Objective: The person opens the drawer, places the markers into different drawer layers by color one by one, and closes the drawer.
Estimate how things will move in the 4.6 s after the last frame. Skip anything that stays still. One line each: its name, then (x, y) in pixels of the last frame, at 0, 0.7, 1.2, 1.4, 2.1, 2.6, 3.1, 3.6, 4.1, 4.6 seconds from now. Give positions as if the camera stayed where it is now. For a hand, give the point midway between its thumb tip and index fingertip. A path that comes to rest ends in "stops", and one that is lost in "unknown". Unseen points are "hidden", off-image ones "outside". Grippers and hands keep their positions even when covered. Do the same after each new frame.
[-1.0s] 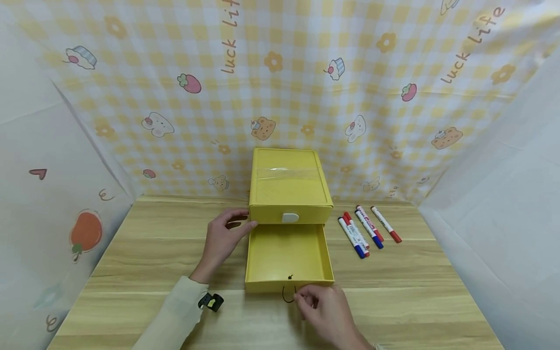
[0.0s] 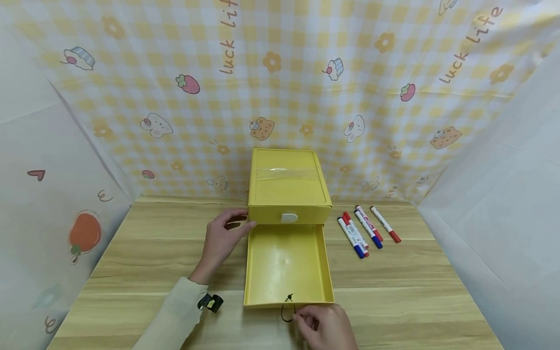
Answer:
right hand: (290, 322) (323, 285) (346, 242) (349, 240) (352, 245) (352, 246) (350, 246) (349, 246) (351, 243) (356, 241)

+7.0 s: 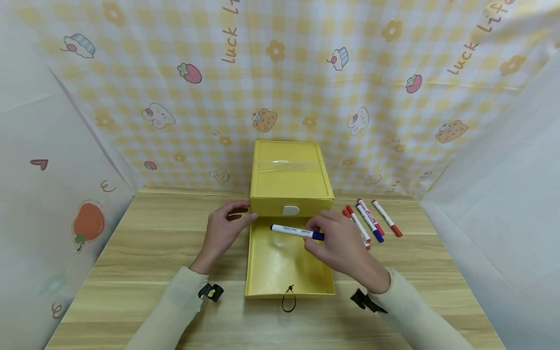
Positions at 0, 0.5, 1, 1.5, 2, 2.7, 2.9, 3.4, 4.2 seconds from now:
white marker with blue cap: (297, 232) (280, 238) (273, 250) (273, 263) (273, 268) (275, 272) stops
right hand: (305, 238) (284, 243) (278, 254) (281, 272) (281, 278) (292, 261) (306, 250) (346, 228) (372, 230)

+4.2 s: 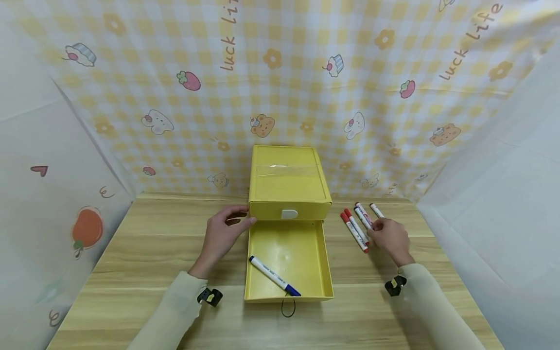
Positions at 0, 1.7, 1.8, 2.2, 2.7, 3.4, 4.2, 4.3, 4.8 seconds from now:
white marker with blue cap and bold print: (367, 225) (365, 224) (365, 224) (362, 222) (361, 222) (357, 238) (324, 243) (314, 244) (290, 249)
right hand: (370, 233) (368, 234) (367, 233) (365, 230) (366, 233) (365, 250) (331, 252) (321, 252) (297, 255)

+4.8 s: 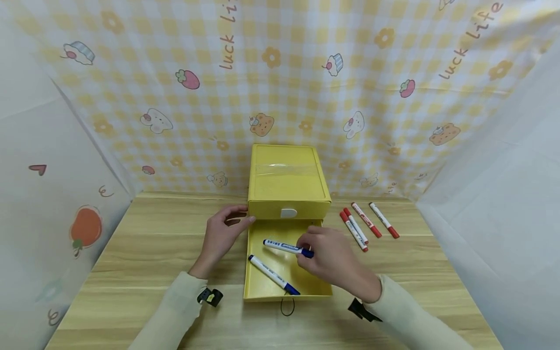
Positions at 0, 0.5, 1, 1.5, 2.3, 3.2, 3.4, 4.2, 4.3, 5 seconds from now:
white marker with blue cap and bold print: (289, 248) (275, 256) (275, 262) stops
right hand: (296, 254) (283, 262) (282, 274) (282, 275) (286, 291) (292, 320) (291, 319) (284, 308) (284, 304) (288, 286)

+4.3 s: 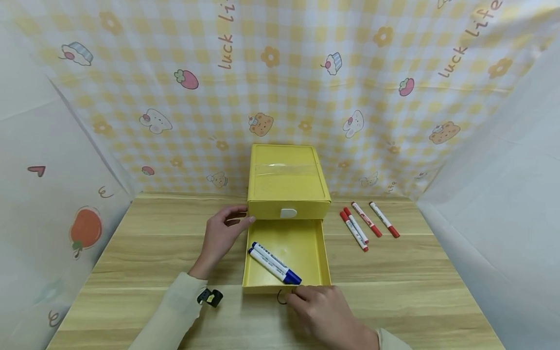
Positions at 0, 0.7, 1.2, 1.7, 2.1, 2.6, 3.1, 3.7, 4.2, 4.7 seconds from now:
yellow drawer with black loop handle: (286, 256) (288, 250) (288, 245) (288, 241) (287, 238) (287, 234) (286, 231) stops
right hand: (284, 304) (288, 286) (289, 274) (288, 265) (288, 259) (289, 250) (287, 242) (286, 238) (289, 239) (289, 244)

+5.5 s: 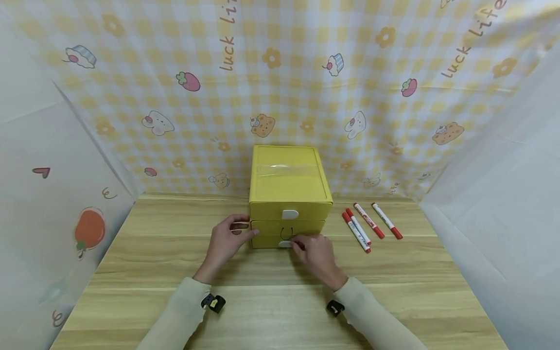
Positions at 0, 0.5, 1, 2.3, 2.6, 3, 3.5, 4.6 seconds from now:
yellow drawer with white handle: (285, 242) (285, 247) (285, 252) (286, 271) stops
right hand: (289, 245) (289, 253) (289, 266) (293, 308) (294, 312) (301, 290) (343, 242) (352, 236)

